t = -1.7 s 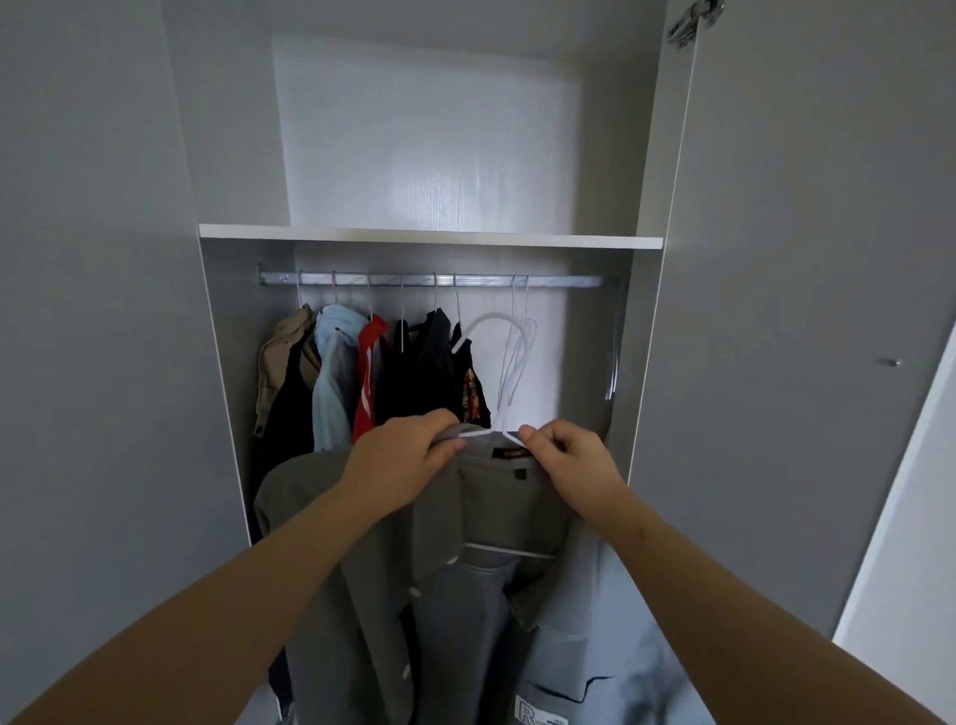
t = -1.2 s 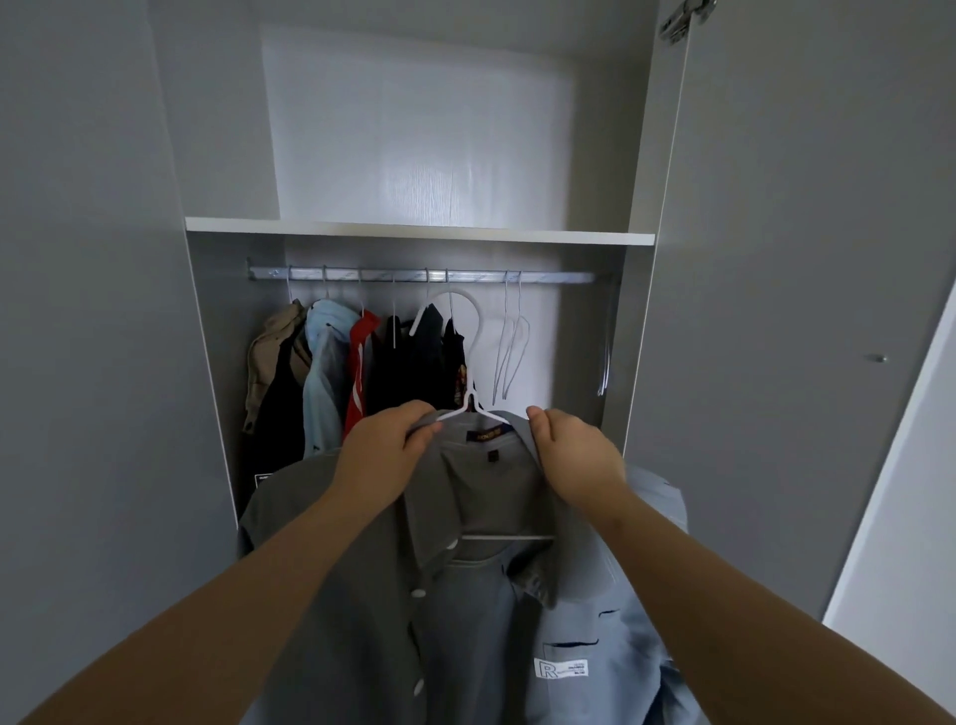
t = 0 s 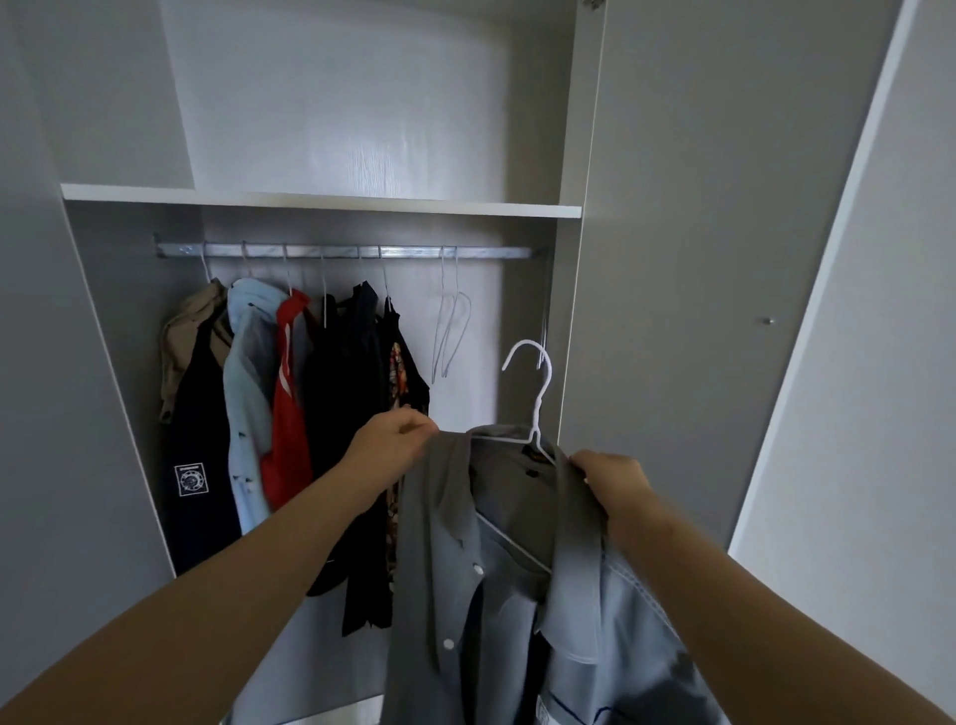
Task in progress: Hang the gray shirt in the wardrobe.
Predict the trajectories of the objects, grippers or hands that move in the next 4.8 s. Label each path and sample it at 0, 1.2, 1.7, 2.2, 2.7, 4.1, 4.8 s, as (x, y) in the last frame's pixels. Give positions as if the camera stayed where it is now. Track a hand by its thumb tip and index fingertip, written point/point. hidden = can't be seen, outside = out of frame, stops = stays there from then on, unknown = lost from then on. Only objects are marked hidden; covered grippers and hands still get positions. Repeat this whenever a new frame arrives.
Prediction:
gray shirt: (515, 605) (469, 490) (477, 479) (466, 426) (459, 427) (451, 436) (451, 436)
white hanger: (533, 444) (411, 336) (438, 325) (423, 278) (412, 274) (398, 280) hidden
left hand: (432, 423)/(442, 431) (394, 346)/(403, 340) (400, 347)/(402, 336) (403, 328)/(397, 322) (398, 331)/(391, 314) (406, 438)/(411, 436) outside
right hand: (567, 465)/(570, 480) (443, 382)/(436, 380) (458, 364)/(450, 364) (439, 312)/(434, 312) (425, 296)/(424, 299) (440, 448)/(437, 453) outside

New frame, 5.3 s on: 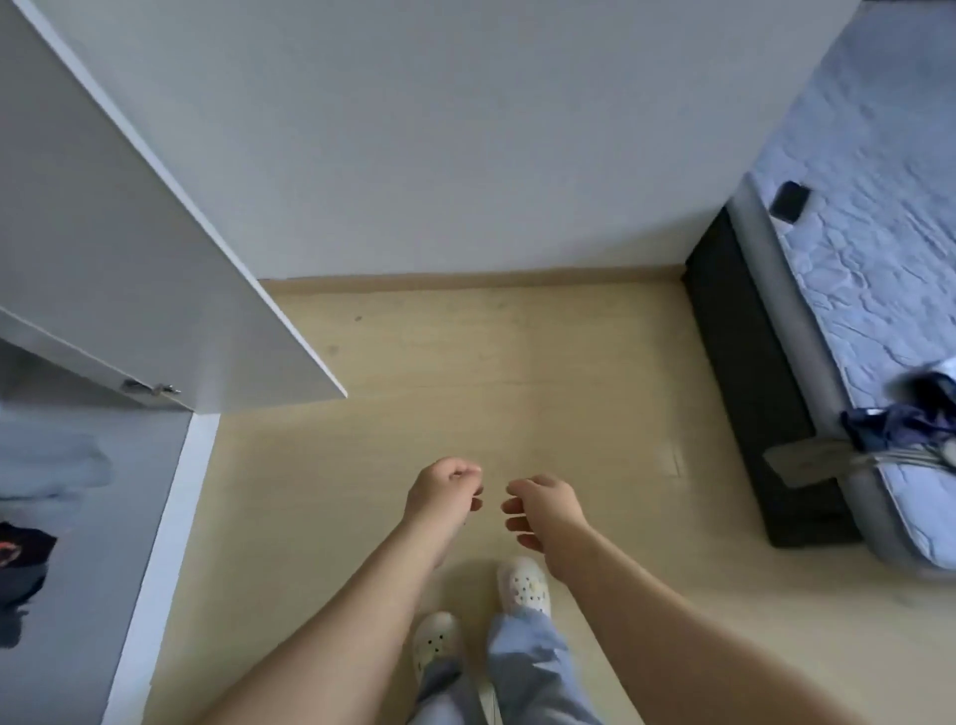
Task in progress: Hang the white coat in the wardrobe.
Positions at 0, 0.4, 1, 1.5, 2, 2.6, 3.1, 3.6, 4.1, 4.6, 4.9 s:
white and navy zip coat: (911, 414) (911, 414) (911, 414) (911, 414) (911, 414) outside outside outside outside outside outside
left hand: (474, 468)/(484, 471) (713, 500)/(732, 509) outside outside outside outside outside outside outside (952, 393)/(953, 389) outside
right hand: (511, 491)/(505, 494) (759, 541)/(761, 544) outside outside outside outside outside outside outside outside outside

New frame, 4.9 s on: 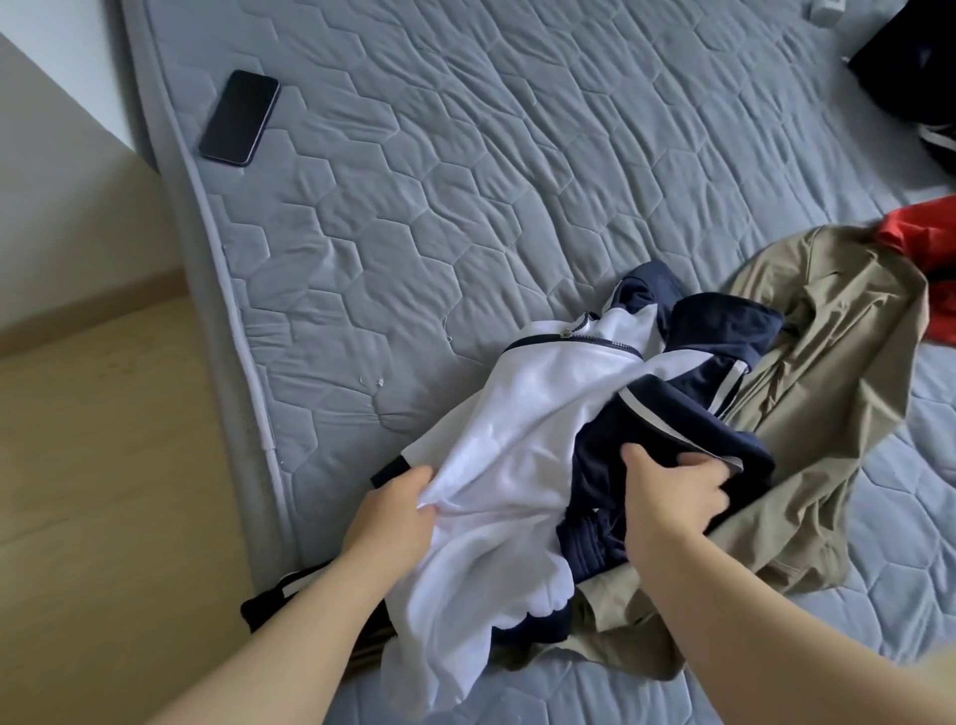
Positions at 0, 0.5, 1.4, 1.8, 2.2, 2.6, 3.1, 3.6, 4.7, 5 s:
white and navy zip coat: (530, 463) (532, 468) (531, 522) (519, 545) (428, 544) outside hidden hidden hidden hidden
left hand: (418, 501)/(426, 501) (454, 488)/(468, 434) (471, 493)/(515, 457) (487, 484)/(474, 506) (326, 358)/(345, 373) unknown
right hand: (630, 444)/(669, 455) (534, 552)/(549, 562) (559, 504)/(546, 509) (556, 502)/(554, 498) (422, 472)/(414, 477) unknown

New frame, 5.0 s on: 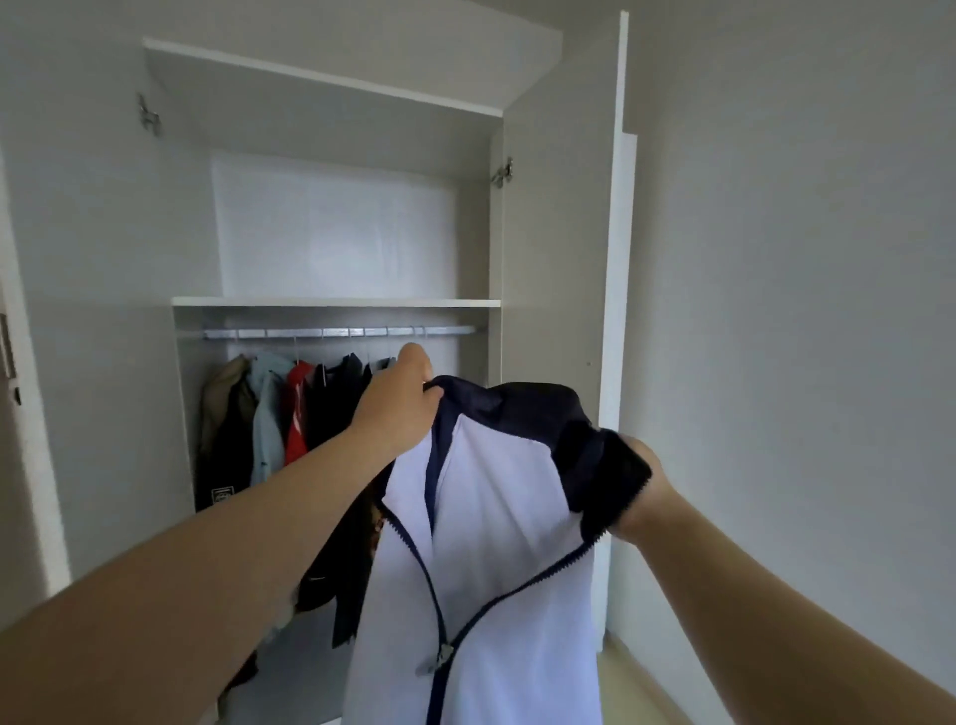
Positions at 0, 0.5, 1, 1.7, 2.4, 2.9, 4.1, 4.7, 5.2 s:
white and navy zip coat: (485, 576) (398, 483) (378, 428) (369, 405) (370, 403) (362, 404) (381, 425) (381, 440) (382, 445)
left hand: (433, 380)/(424, 379) (392, 330)/(399, 332) (359, 298)/(366, 297) (357, 326)/(356, 324) (333, 314)/(338, 317) (312, 319)/(315, 322) (340, 362)/(343, 365) (346, 381)/(352, 383) (347, 386)/(351, 393)
right hand: (585, 453)/(585, 455) (419, 422)/(427, 406) (409, 431)/(413, 427) (419, 371)/(413, 371) (400, 401)/(405, 402) (396, 377)/(385, 385) (409, 386)/(416, 394) (426, 394)/(432, 382) (411, 398)/(410, 401)

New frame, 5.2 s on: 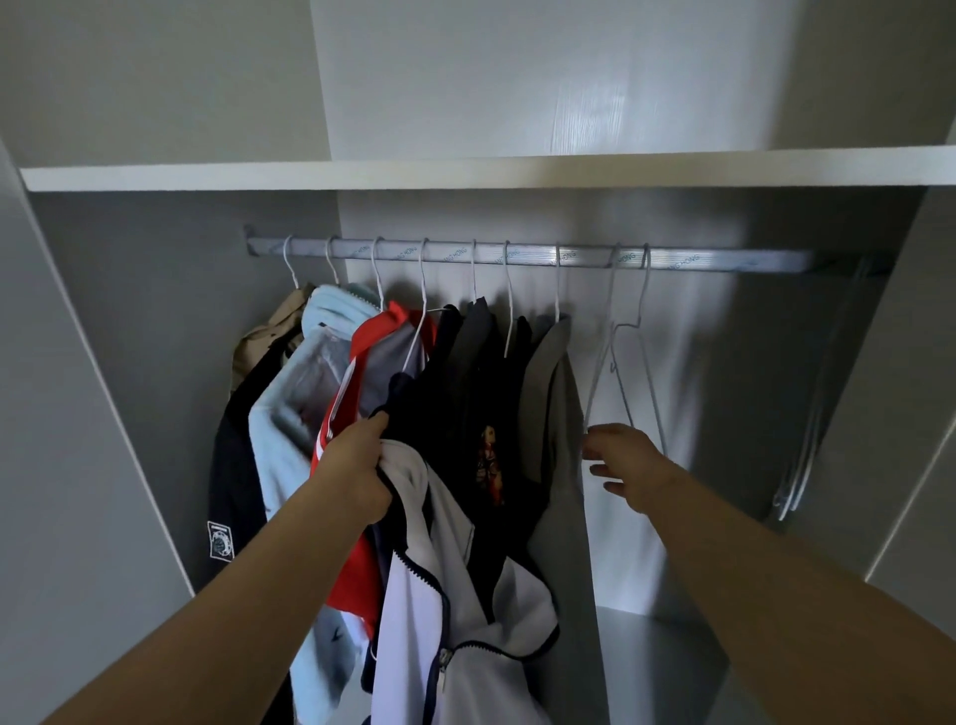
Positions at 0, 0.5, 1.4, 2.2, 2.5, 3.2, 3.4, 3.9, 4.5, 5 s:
white and navy zip coat: (448, 598) (445, 609) outside outside outside outside hidden hidden hidden outside
white hanger: (606, 351) (600, 354) (453, 436) hidden hidden hidden hidden hidden hidden hidden
left hand: (399, 410)/(419, 420) (392, 426)/(415, 437) (437, 487)/(448, 506) (386, 665)/(452, 622) outside/(498, 693) outside unknown
right hand: (580, 444)/(579, 442) (584, 417)/(573, 416) (569, 553)/(546, 555) unknown

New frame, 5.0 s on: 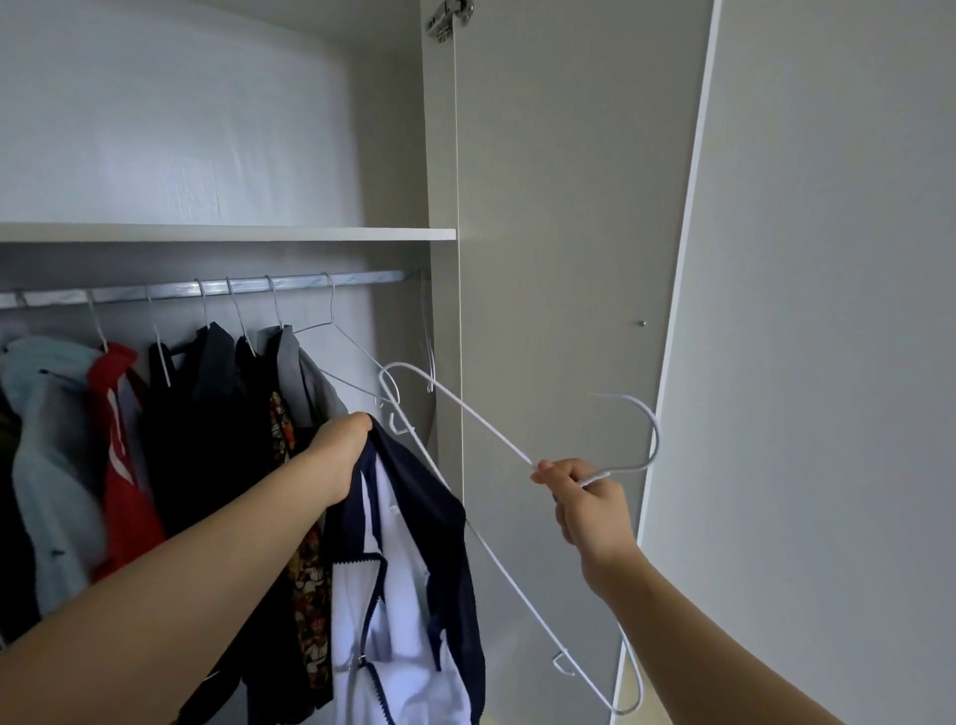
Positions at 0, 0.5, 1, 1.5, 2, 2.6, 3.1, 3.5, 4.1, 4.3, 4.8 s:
white and navy zip coat: (403, 598) (366, 599) (409, 608) (449, 621) (442, 578) (394, 583) (392, 589) (405, 594) (391, 600) (406, 614) (446, 584)
white hanger: (553, 486) (558, 512) (505, 506) (534, 484) (503, 359) (376, 368) (358, 397) (385, 417) (380, 408) (412, 436) (441, 406)
left hand: (366, 428)/(368, 439) (339, 413)/(346, 422) (479, 451)/(476, 460) (483, 474)/(476, 468) (458, 377)/(456, 379) (336, 387)/(335, 395) (313, 407)/(299, 409) (341, 409)/(305, 434) (337, 407)/(299, 435) (364, 430)/(338, 446) (399, 416)/(382, 416)
right hand: (540, 465)/(535, 485) (538, 491)/(544, 518) (476, 493)/(478, 517) (517, 458)/(524, 475) (536, 542)/(573, 512) (536, 514)/(527, 512) (573, 515)/(564, 502) (604, 500)/(597, 495) (606, 508)/(603, 496) (593, 513)/(591, 496) (471, 476)/(484, 493)

